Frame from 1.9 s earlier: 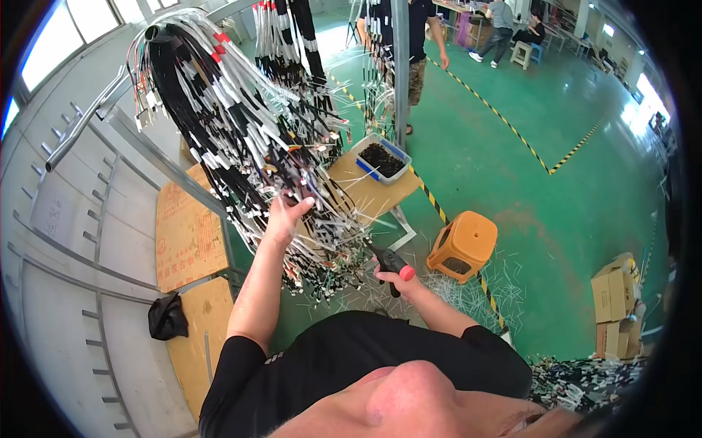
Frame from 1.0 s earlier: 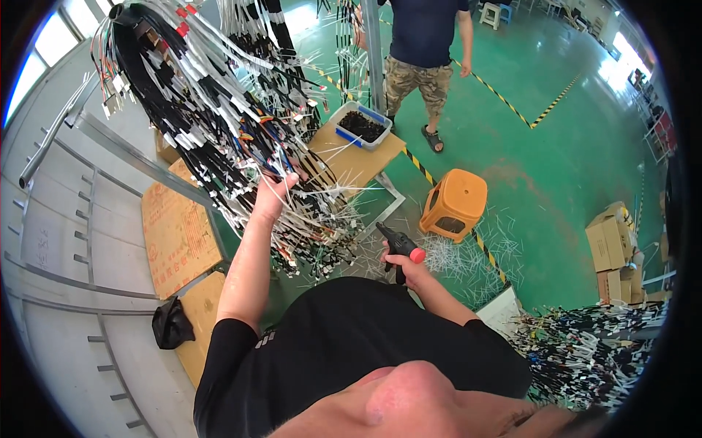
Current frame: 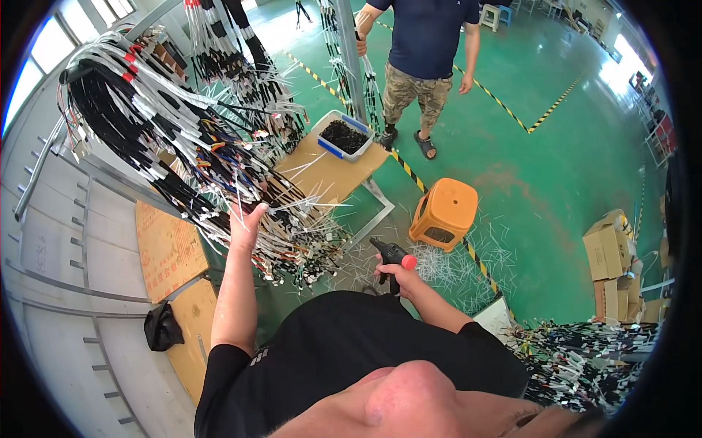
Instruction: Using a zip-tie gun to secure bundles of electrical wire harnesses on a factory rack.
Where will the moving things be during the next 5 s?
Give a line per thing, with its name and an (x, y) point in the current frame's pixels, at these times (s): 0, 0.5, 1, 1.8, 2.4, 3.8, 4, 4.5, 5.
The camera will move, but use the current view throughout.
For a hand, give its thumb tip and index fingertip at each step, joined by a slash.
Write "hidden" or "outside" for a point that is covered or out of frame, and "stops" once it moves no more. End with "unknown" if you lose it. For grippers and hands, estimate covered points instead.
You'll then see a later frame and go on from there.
black zip-tie gun with red cap: (392, 255) (395, 252) (390, 250) (391, 250) (393, 243) (380, 235) (378, 233) (366, 247) (359, 230)
black and white wire harness bunch with blue and orange leads: (227, 172) (235, 170) (233, 170) (233, 168) (237, 165) (251, 158) (257, 157) (243, 170) (243, 166)
left hand: (267, 204)/(258, 184) (274, 201)/(261, 184) (273, 205)/(256, 186) (272, 205)/(263, 187) (273, 205)/(263, 187) (280, 215)/(262, 194) (283, 212)/(269, 191) (282, 226)/(257, 203) (276, 224)/(263, 202)
right hand: (381, 267)/(378, 256) (384, 263)/(381, 253) (380, 263)/(378, 254) (379, 262)/(378, 255) (381, 255)/(380, 248) (366, 247)/(365, 235) (363, 246)/(363, 233) (354, 260)/(354, 253) (345, 242)/(343, 233)

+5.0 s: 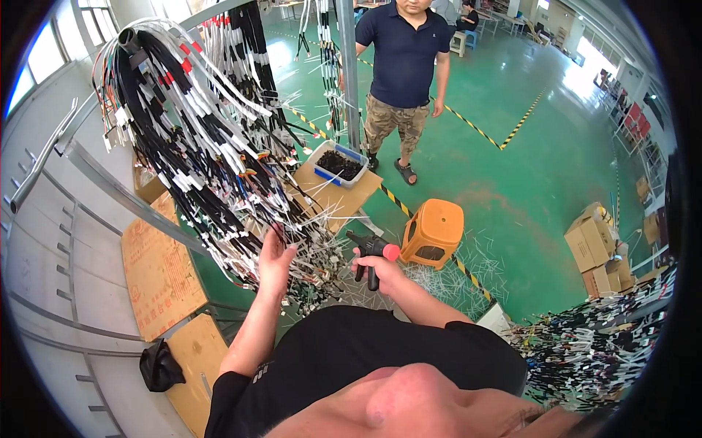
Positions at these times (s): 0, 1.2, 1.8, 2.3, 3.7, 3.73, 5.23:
black zip-tie gun with red cap: (371, 246) (388, 250) (410, 239) (375, 192) (433, 176) (432, 175) (539, 189)
black and white wire harness bunch with blue and orange leads: (258, 188) (273, 191) (296, 177) (306, 174) (356, 134) (352, 134) (435, 97)
left hand: (294, 245)/(277, 225) (324, 245)/(307, 223) (352, 248)/(319, 213) (365, 281)/(338, 230) (344, 190)/(349, 155) (351, 195)/(357, 159) (290, 198)/(292, 182)
right hand: (359, 258)/(355, 251) (375, 260)/(374, 251) (394, 252)/(393, 238) (366, 219)/(349, 193) (402, 203)/(389, 161) (399, 203)/(392, 158) (492, 214)/(473, 174)

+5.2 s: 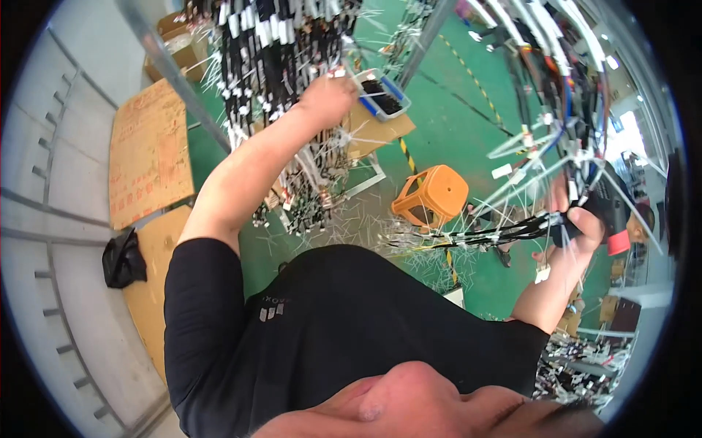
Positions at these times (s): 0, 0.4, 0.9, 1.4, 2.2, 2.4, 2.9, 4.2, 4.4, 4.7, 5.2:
black zip-tie gun with red cap: (605, 214) (486, 213) (456, 225) (447, 207) (472, 180) (475, 178) (488, 184) (473, 179) (466, 172) (462, 177) (422, 210)
black and white wire harness bunch with blue and orange leads: (565, 99) (443, 129) (394, 115) (359, 115) (362, 115) (363, 110) (374, 100) stops
left hand: (345, 108)/(352, 92) (413, 222)/(439, 161) (395, 198)/(408, 166) (385, 178)/(383, 163) (391, 169)/(383, 156) (391, 168)/(386, 157) (399, 161)/(391, 147) (398, 160)/(388, 153) (402, 162)/(391, 154) (392, 164)/(388, 155) (402, 170)/(388, 147)
right hand: (570, 212)/(560, 172) (449, 230)/(462, 160) (424, 243)/(443, 193) (430, 235)/(429, 199) (455, 208)/(442, 163) (460, 208)/(449, 166) (470, 209)/(465, 179) (476, 180)/(461, 154) (466, 168)/(465, 158) (471, 173)/(469, 154) (431, 202)/(433, 183)

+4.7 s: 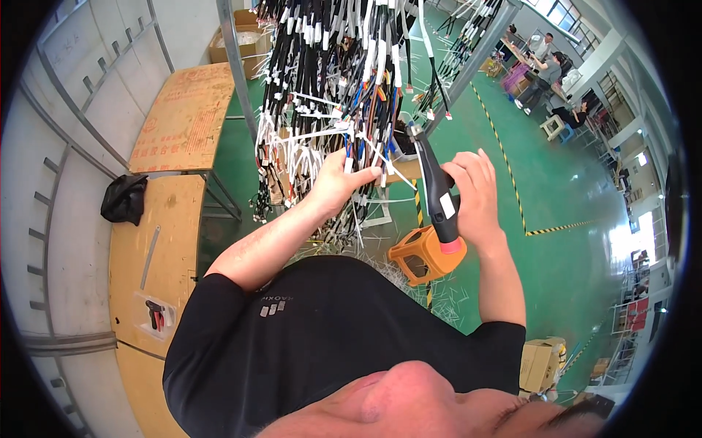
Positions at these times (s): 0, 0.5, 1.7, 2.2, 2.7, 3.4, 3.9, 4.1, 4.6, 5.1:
black zip-tie gun with red cap: (437, 192) (394, 216) (420, 188) (424, 193) (419, 196) (405, 206) (390, 212) (387, 210) (408, 213) (398, 207)
black and white wire harness bunch with blue and orange leads: (373, 115) (370, 112) (382, 103) (382, 105) (395, 106) (383, 108) (379, 109) (375, 108) (373, 108) (369, 105)
left hand: (377, 168)/(377, 160) (384, 173)/(378, 154) (375, 152)/(373, 144) (372, 147)/(371, 138) (382, 156)/(383, 141) (369, 153)/(370, 143) (368, 153)/(365, 144) (366, 153)/(361, 146) (362, 152)/(356, 143) (335, 147)/(352, 127)
right hand: (447, 191)/(445, 169) (406, 213)/(409, 191) (418, 201)/(411, 153) (419, 211)/(418, 161) (438, 203)/(424, 160) (434, 210)/(412, 170) (424, 216)/(398, 175) (422, 214)/(396, 171) (432, 220)/(420, 194) (393, 211)/(405, 182)

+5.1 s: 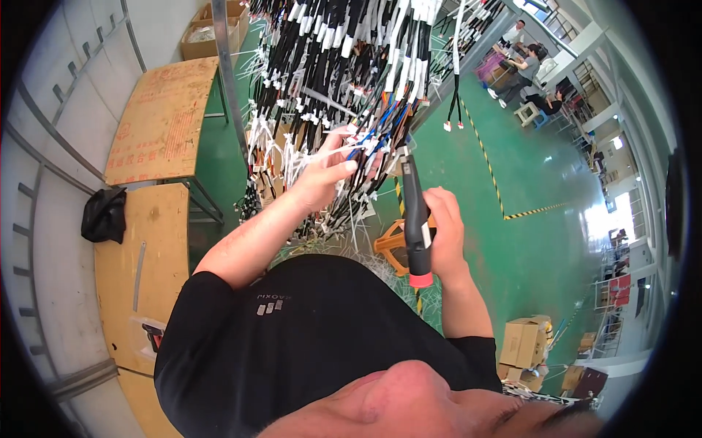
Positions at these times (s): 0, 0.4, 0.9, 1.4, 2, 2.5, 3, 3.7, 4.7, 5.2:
black zip-tie gun with red cap: (416, 219) (437, 211) (426, 227) (431, 231) (451, 232) (480, 224) (486, 183) (460, 204) (442, 208) (467, 202)
black and white wire harness bunch with blue and orange leads: (387, 118) (369, 123) (359, 123) (354, 125) (378, 136) (387, 110) (390, 117) (395, 118) (395, 114) (404, 110)
left hand: (356, 164)/(365, 139) (348, 140)/(368, 143) (357, 129)/(383, 141) (346, 135)/(379, 174) (350, 159)/(392, 179) (396, 152)/(389, 144) (393, 167)/(389, 155) (395, 166)/(391, 151) (400, 160)/(393, 150) (391, 151)/(387, 140)
right hand: (409, 223)/(422, 196) (405, 223)/(418, 193) (402, 237)/(409, 212) (407, 244)/(409, 222) (431, 251)/(424, 221) (458, 238)/(459, 208) (482, 192)/(473, 162) (467, 199)/(455, 168) (442, 205)/(448, 177) (462, 206)/(457, 169)

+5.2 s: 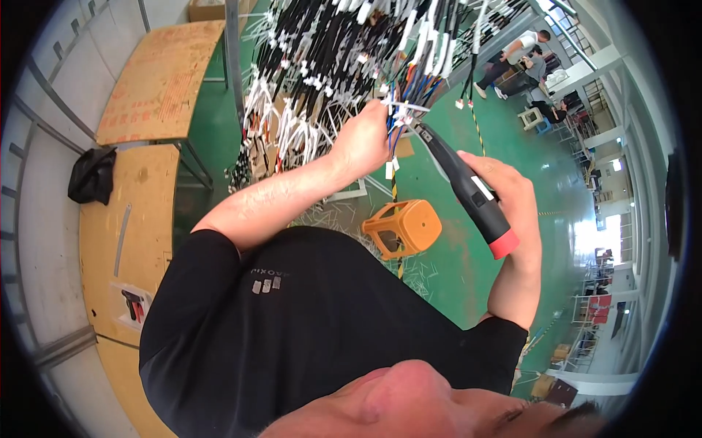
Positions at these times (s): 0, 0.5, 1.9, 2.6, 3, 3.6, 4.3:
black zip-tie gun with red cap: (472, 191) (458, 193) (420, 195) (422, 221) (457, 201) (472, 139) (464, 152)
black and white wire harness bunch with blue and orange leads: (414, 88) (415, 87) (428, 96) (394, 104) (404, 89) (408, 85) (420, 83)
left hand: (395, 128)/(393, 116) (396, 130)/(384, 118) (402, 143)/(400, 123) (371, 122)/(421, 126) (406, 122)/(400, 114) (397, 129)/(394, 113) (392, 127)/(388, 92)
right hand: (466, 194)/(465, 154) (456, 199)/(456, 158) (435, 199)/(439, 171) (425, 218)/(440, 201) (439, 195)/(464, 166) (454, 143)/(456, 126) (470, 167)/(454, 127)

